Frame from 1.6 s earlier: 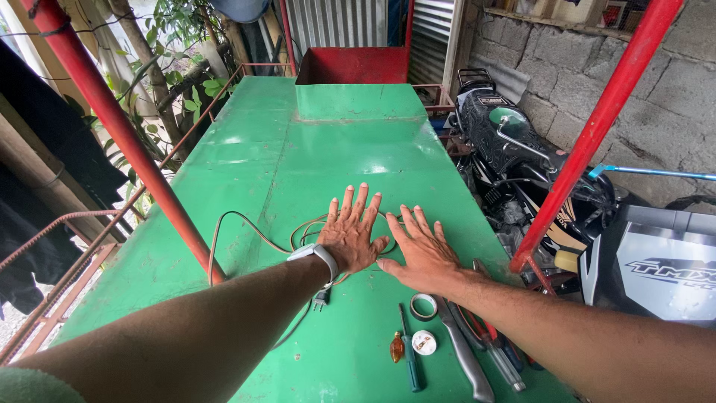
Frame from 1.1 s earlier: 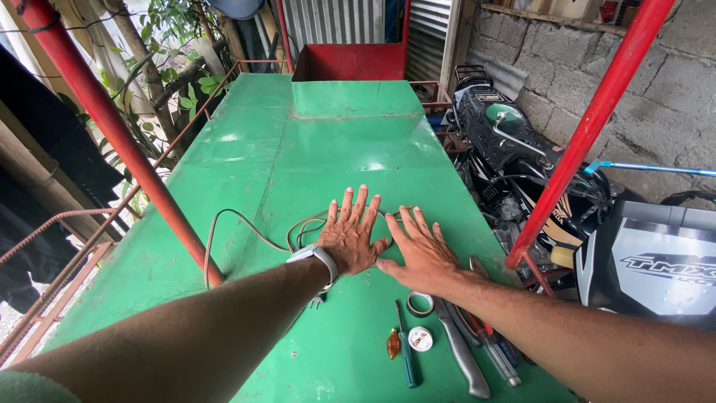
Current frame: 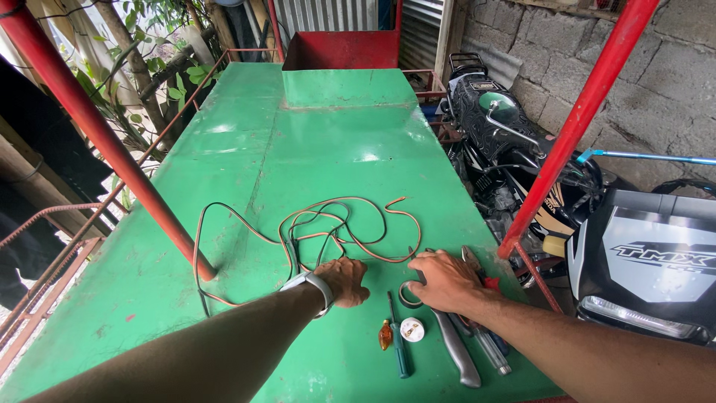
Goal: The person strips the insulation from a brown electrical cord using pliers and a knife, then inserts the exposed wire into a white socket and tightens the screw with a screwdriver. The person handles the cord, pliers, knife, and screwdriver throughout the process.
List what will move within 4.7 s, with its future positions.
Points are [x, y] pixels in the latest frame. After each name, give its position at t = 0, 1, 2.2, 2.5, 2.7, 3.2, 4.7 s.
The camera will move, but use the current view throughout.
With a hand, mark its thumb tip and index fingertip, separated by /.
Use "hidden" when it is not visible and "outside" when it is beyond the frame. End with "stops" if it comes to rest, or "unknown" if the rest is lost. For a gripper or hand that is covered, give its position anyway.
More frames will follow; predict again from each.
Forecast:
small orange light bulb: [385, 335] [387, 298] [396, 266] [391, 267] [385, 268] [380, 275] [356, 287]
left hand: [364, 293]/[358, 274] [389, 296]/[391, 299] [388, 269]/[393, 271] [385, 269]/[389, 269] [381, 270]/[384, 271] [378, 274]/[378, 274] [357, 300]/[349, 281]
right hand: [412, 286]/[413, 265] [416, 291]/[416, 288] [408, 264]/[400, 264] [402, 264]/[394, 265] [397, 266]/[389, 265] [389, 270]/[381, 268] [390, 280]/[389, 266]

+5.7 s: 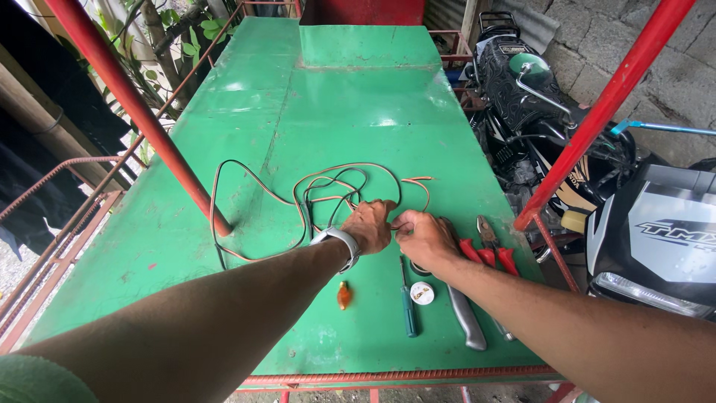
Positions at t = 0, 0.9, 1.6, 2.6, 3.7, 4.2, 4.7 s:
small orange light bulb: [343, 296] [316, 274] [303, 349] [274, 322] [420, 221] [467, 221] hidden
left hand: [385, 229]/[393, 207] [338, 266]/[312, 266] [335, 344]/[322, 319] [283, 318]/[281, 314] [399, 239]/[404, 222] [383, 237]/[381, 231] [364, 222]/[369, 224]
right hand: [399, 234]/[396, 226] [403, 243]/[407, 231] [387, 255]/[388, 253] [382, 258]/[384, 257] [429, 216]/[428, 210] [460, 223]/[466, 214] [458, 220]/[458, 212]

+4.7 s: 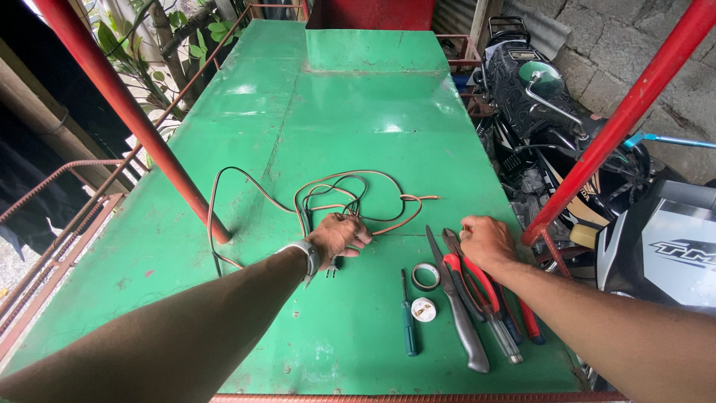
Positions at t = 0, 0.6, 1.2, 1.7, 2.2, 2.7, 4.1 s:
brown electrical cord with plug: [332, 205] [333, 205] [341, 219] stops
left hand: [367, 233]/[371, 235] [370, 239]/[367, 238] [375, 191]/[376, 193] [379, 206]/[379, 210] [389, 209]/[386, 209] [381, 203]/[381, 204] [382, 209]/[382, 213]
right hand: [463, 232]/[463, 224] [404, 221]/[398, 221] [374, 240]/[365, 244] [399, 202]/[394, 203] [398, 203]/[393, 203] [402, 203]/[398, 205] [402, 216]/[399, 217]

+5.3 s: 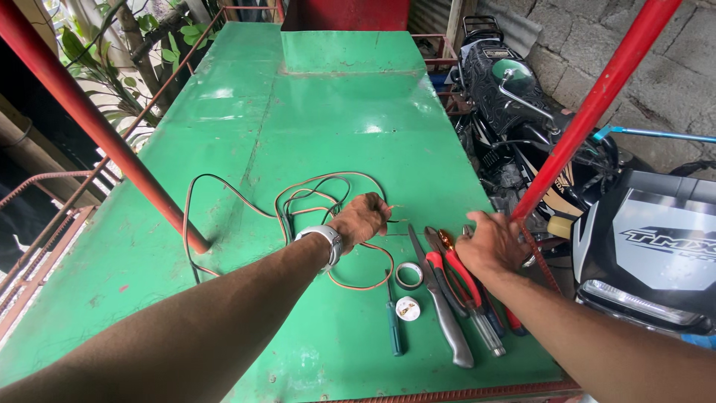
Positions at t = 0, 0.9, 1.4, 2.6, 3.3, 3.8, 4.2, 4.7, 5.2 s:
pliers with red and blue handles: [483, 266] [491, 255] [438, 224] [387, 236] [398, 235] [404, 231] [399, 233] stops
left hand: [381, 216]/[386, 217] [369, 215]/[375, 213] [380, 216]/[366, 212] [375, 195]/[361, 210] [363, 195]/[355, 204] [360, 185]/[347, 197] [355, 182]/[346, 194] [359, 182]/[361, 195] [367, 186]/[367, 197]
right hand: [464, 240]/[473, 216] [471, 240]/[484, 221] [427, 195]/[428, 183] [387, 217]/[376, 213] [390, 242]/[385, 235] [411, 260]/[396, 236] [406, 267]/[387, 245] [401, 268]/[383, 241] [395, 264]/[385, 243]

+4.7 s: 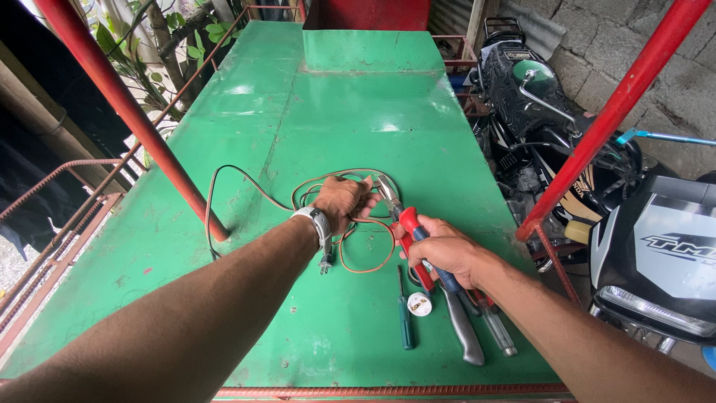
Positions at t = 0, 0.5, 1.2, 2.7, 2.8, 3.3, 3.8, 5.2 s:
left hand: [373, 177]/[375, 190] [380, 181]/[380, 193] [377, 177]/[375, 188] [389, 192]/[383, 198] [385, 190]/[380, 196] stops
right hand: [412, 262]/[395, 235] [406, 257]/[396, 237] [404, 250]/[401, 232] [385, 247]/[406, 237] [384, 240]/[411, 227] [390, 263]/[388, 246] [395, 265]/[417, 232] [407, 257]/[396, 238]

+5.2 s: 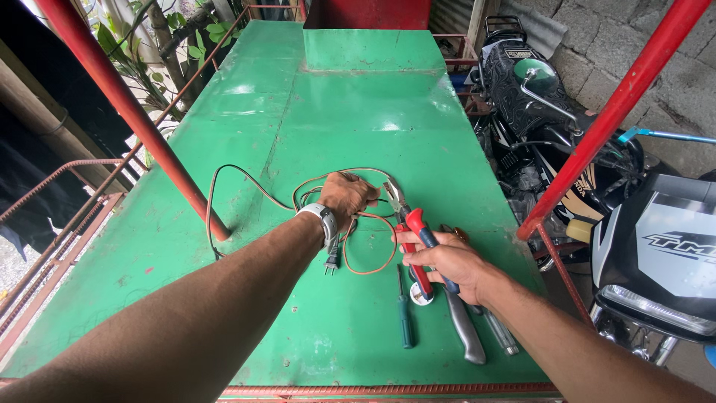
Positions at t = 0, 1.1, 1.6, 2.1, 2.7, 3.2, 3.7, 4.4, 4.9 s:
right hand: [406, 256]/[395, 237] [404, 253]/[409, 240] [398, 261]/[409, 263] [414, 262]/[421, 265] [403, 231]/[411, 248] [406, 236]/[410, 231] [405, 251]/[431, 253] [415, 243]/[425, 232] [420, 235]/[401, 239]

